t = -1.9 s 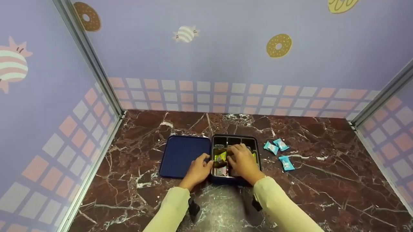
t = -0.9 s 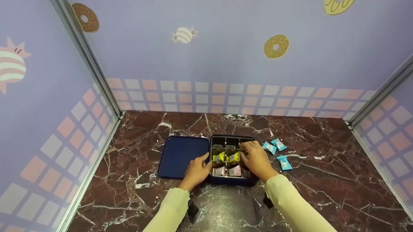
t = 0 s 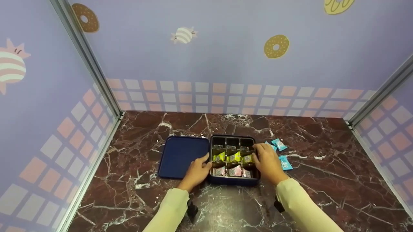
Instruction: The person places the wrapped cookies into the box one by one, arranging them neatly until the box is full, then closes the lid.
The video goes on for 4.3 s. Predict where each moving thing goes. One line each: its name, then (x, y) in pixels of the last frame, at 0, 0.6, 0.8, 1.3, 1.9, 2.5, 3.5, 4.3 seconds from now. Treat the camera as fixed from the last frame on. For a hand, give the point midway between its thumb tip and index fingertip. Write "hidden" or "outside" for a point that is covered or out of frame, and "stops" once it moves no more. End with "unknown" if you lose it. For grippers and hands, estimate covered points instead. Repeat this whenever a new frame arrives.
light blue wrapped cookie: (285, 163) (283, 161) (282, 160) (281, 159) (282, 159) (281, 159) (272, 151) (260, 145)
right hand: (251, 147) (266, 150) (271, 152) (279, 157) (282, 159) (281, 160) (271, 151) (259, 145)

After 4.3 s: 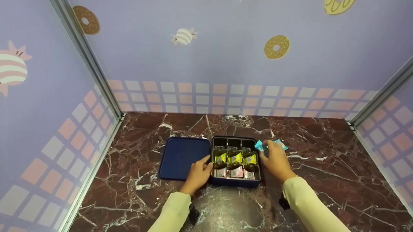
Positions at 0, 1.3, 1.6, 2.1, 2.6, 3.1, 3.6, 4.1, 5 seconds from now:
light blue wrapped cookie: (261, 146) (249, 144) (248, 144) (246, 145) (246, 146) (247, 148) stops
right hand: (260, 146) (251, 143) (249, 143) (247, 143) (248, 143) (245, 143) (249, 143) (255, 143) (266, 146)

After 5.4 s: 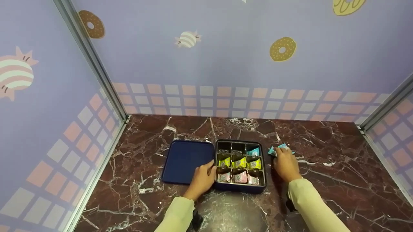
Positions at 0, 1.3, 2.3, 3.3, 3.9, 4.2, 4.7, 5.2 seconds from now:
light blue wrapped cookie: (272, 151) (270, 156) (271, 154) (271, 152) (267, 149) (265, 148) (260, 148) (256, 149)
right hand: (273, 151) (272, 155) (271, 154) (271, 152) (268, 148) (265, 148) (260, 147) (256, 149)

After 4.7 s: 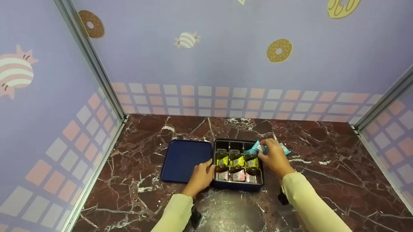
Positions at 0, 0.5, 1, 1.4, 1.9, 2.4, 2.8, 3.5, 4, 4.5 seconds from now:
light blue wrapped cookie: (257, 147) (253, 148) (249, 148) (247, 148) (243, 148) (238, 148) stops
right hand: (258, 146) (254, 147) (250, 147) (247, 147) (243, 146) (238, 146) (237, 146) (238, 147) (244, 146) (250, 146)

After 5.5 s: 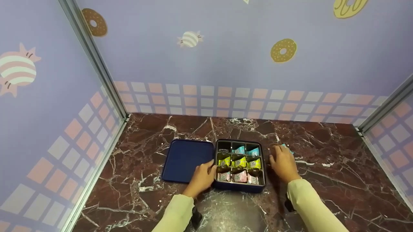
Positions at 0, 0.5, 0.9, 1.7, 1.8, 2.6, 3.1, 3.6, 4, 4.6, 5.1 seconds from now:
light blue wrapped cookie: (286, 150) (282, 148) (283, 148) (275, 157) (274, 158) (274, 159) (274, 159) (275, 156) (274, 153) (268, 150) (262, 148)
right hand: (269, 148) (273, 150) (274, 152) (273, 155) (273, 156) (274, 156) (273, 157) (274, 155) (272, 152) (267, 148) (259, 146)

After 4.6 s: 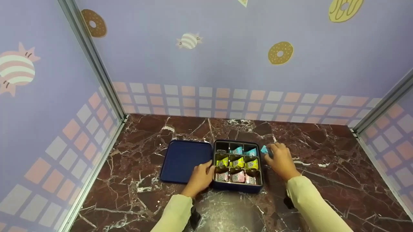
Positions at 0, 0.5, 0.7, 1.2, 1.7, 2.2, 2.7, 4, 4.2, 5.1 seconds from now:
light blue wrapped cookie: (266, 150) (259, 148) (257, 148) (247, 147) (238, 149) (230, 149) (226, 149) (222, 152) stops
left hand: (211, 160) (211, 160) (211, 161) (211, 160) (211, 160) (211, 160) (211, 161) (211, 161) (211, 160) (188, 156)
right hand: (264, 149) (257, 147) (255, 146) (245, 146) (236, 147) (227, 147) (224, 147) (223, 148) (224, 148) (231, 151)

